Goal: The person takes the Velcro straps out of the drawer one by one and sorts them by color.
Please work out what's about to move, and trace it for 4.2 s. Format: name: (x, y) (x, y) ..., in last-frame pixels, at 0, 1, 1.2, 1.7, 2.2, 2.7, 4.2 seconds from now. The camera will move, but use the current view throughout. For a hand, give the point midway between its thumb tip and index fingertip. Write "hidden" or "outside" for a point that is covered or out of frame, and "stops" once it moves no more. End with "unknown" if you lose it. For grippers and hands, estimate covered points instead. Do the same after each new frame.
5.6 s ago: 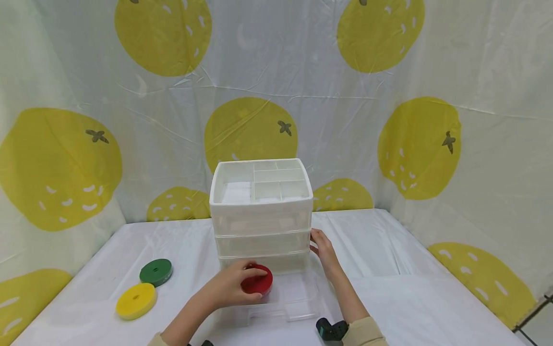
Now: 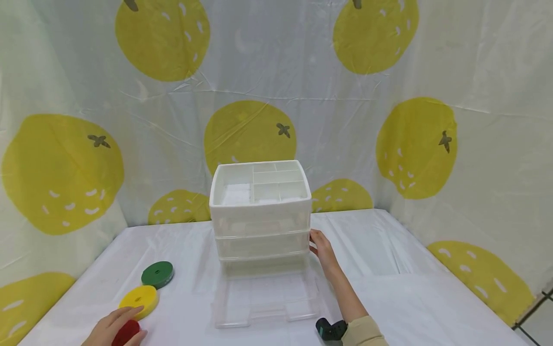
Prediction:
left hand: (154, 323) (195, 306) (204, 303) (228, 302) (238, 313) (249, 319) (252, 308)

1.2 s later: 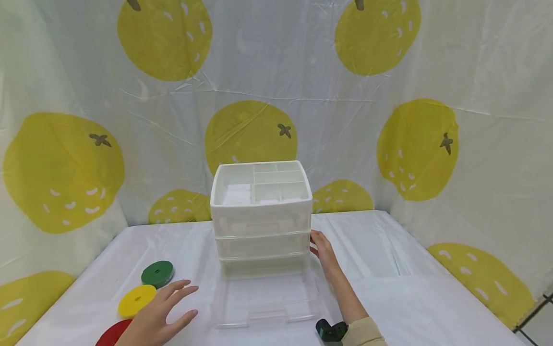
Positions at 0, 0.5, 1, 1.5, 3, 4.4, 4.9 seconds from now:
clear plastic drawer: (266, 299) (266, 299) (266, 299) (266, 299) (266, 295) (264, 281) (264, 271)
left hand: (204, 303) (228, 303) (238, 313) (249, 319) (252, 308) (254, 283) (254, 270)

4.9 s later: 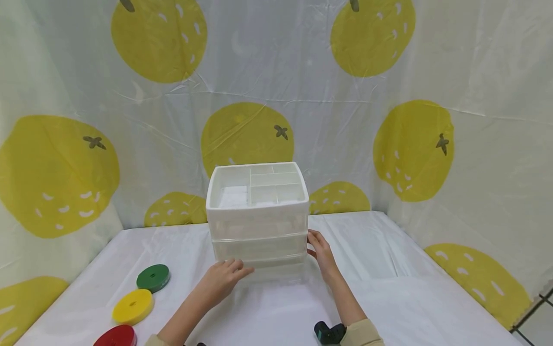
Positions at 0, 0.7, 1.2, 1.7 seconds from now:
left hand: (250, 272) (252, 274) (250, 284) unknown

